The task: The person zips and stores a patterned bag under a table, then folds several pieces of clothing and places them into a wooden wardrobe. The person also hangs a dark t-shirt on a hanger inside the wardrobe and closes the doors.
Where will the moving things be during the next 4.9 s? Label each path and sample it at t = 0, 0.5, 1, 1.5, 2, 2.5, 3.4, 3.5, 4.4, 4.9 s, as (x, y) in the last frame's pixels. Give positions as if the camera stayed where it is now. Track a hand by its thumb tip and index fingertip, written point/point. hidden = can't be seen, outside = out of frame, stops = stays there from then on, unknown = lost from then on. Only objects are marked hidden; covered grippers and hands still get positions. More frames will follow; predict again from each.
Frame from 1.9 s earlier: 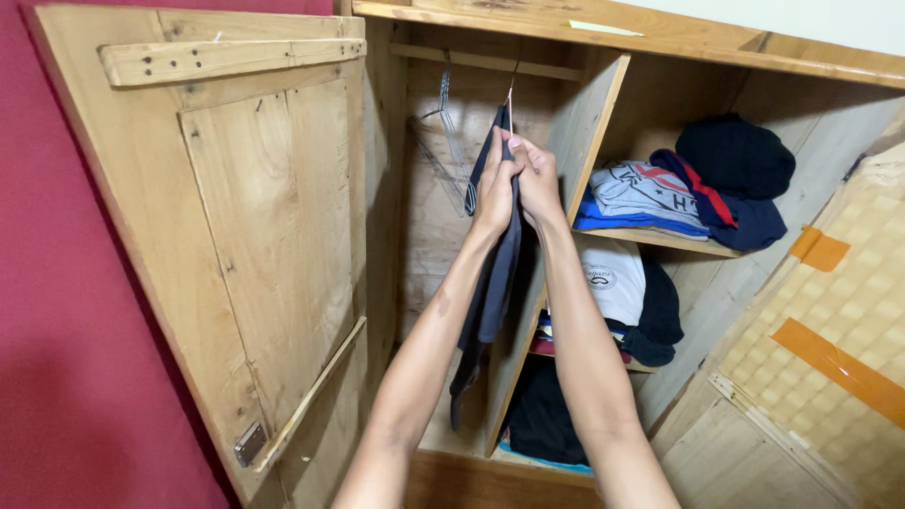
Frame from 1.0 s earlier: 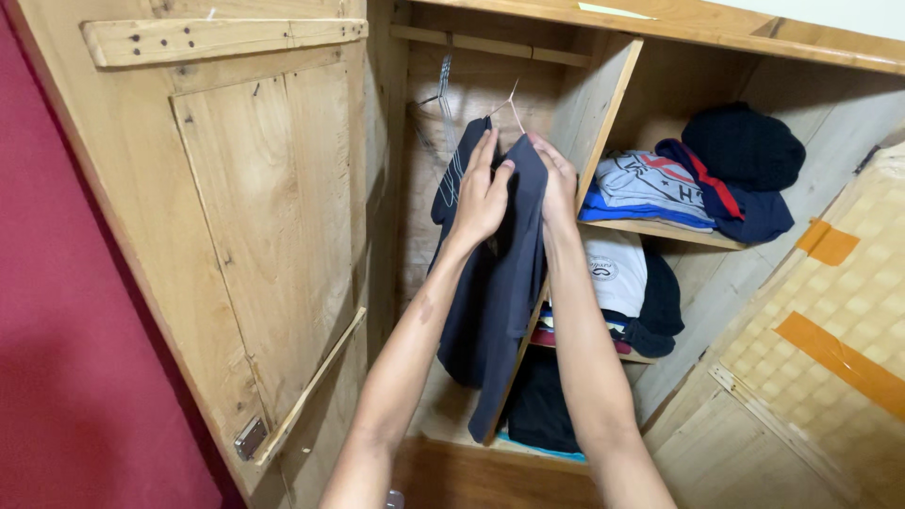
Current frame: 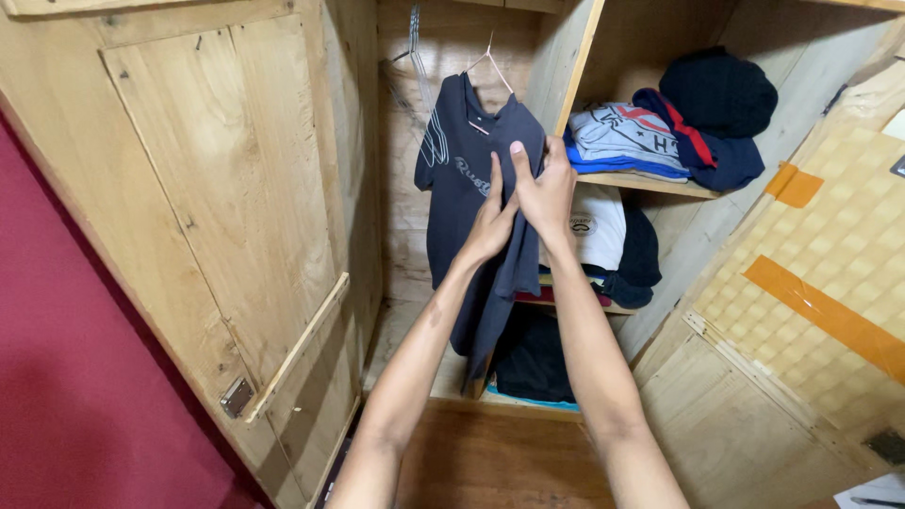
dark t-shirt on a hanger: (478, 219) (470, 210) (451, 199) (455, 206) (452, 234) (454, 315) stops
left hand: (518, 191)/(491, 154) (515, 157)/(490, 122) (508, 165)/(490, 131) (499, 210)/(507, 201) (500, 293)/(504, 267) (535, 393)/(539, 365) (513, 481)/(518, 507) (489, 488)/(498, 502) outside outside
right hand: (523, 146)/(533, 139) (535, 137)/(529, 123) (511, 160)/(539, 145) (499, 201)/(502, 177) (518, 269)/(510, 237) (543, 376)/(533, 352) (555, 480)/(553, 506) (534, 488)/outside outside outside

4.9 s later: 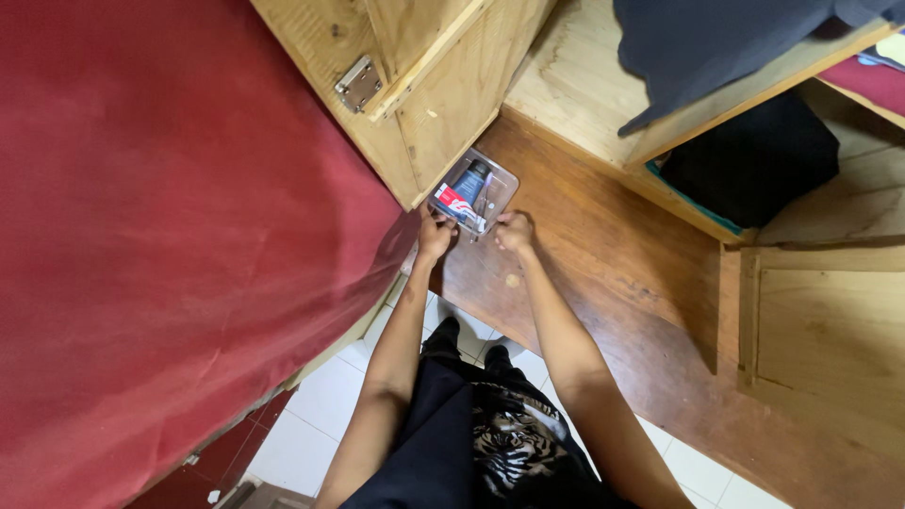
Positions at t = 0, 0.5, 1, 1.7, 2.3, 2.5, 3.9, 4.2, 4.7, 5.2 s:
clear plastic toiletries container: (474, 194) (486, 201) (563, 260) (682, 371) (709, 412) (716, 424) (707, 414) stops
all-wood wardrobe door: (410, 78) (410, 78) (410, 78) (410, 78) (410, 78) (410, 78) (410, 78) (410, 78) (448, 52) (477, 23)
left hand: (455, 216)/(428, 190) (454, 229)/(448, 215) (505, 259)/(509, 251) (621, 342)/(630, 336) (657, 385)/(664, 377) (668, 399)/(677, 384) (610, 269)/(615, 249) (507, 229)/(504, 209) (386, 179)/(376, 153) (409, 178)/(432, 170)
right hand: (497, 224)/(494, 213) (501, 231)/(509, 221) (563, 294)/(570, 279) (651, 403)/(670, 395) (695, 448)/(705, 446) (700, 459)/(710, 457) (648, 300)/(650, 285) (564, 247)/(564, 230) (465, 203)/(463, 183) (453, 210)/(458, 181)

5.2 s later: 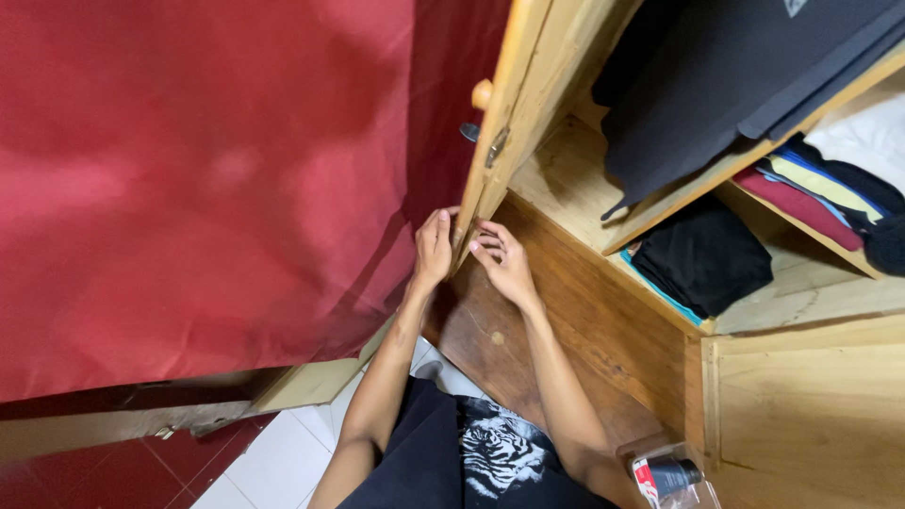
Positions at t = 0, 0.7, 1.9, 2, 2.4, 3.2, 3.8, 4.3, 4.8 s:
all-wood wardrobe door: (523, 92) (644, 111) (646, 46) (642, 45) (644, 40) (643, 46) (652, 49) (623, 68) (623, 68)
black-headed key: (470, 133) (470, 133) (742, 117) (747, 113) (763, 93) (752, 98) (753, 108) (739, 96) (739, 96)
left hand: (442, 210)/(458, 209) (575, 230)/(584, 223) (728, 124)/(755, 99) (730, 120)/(759, 96) (751, 94)/(769, 76) (734, 107)/(723, 93) (728, 109)/(726, 100) (727, 150)/(730, 143) (776, 353)/(787, 347)
right hand: (472, 245)/(478, 222) (588, 259)/(600, 245) (766, 131)/(773, 114) (763, 140)/(780, 128) (732, 130)/(744, 118) (760, 103)/(744, 102) (762, 112)/(768, 119) (727, 193)/(722, 184) (758, 366)/(766, 360)

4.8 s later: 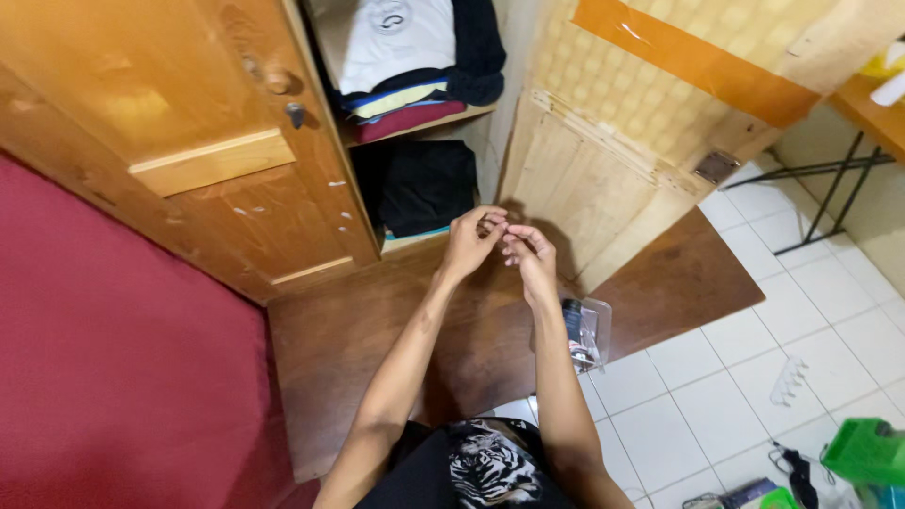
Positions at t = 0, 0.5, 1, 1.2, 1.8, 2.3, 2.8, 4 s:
wardrobe door with taped panel: (651, 113) (651, 113) (635, 135) (634, 140) (581, 155) (468, 116) (396, 77) (373, 45)
left hand: (502, 225)/(502, 214) (616, 246)/(620, 218) (621, 245)/(609, 198) (617, 249)/(603, 203) (541, 264)/(537, 231) (434, 255)/(433, 238) (341, 213)/(332, 200) (297, 151)/(216, 121)
right hand: (510, 238)/(509, 230) (645, 245)/(680, 236) (631, 248)/(648, 234) (627, 258)/(638, 246) (592, 261)/(567, 268) (454, 243)/(452, 247) (365, 223)/(365, 217) (321, 157)/(333, 156)

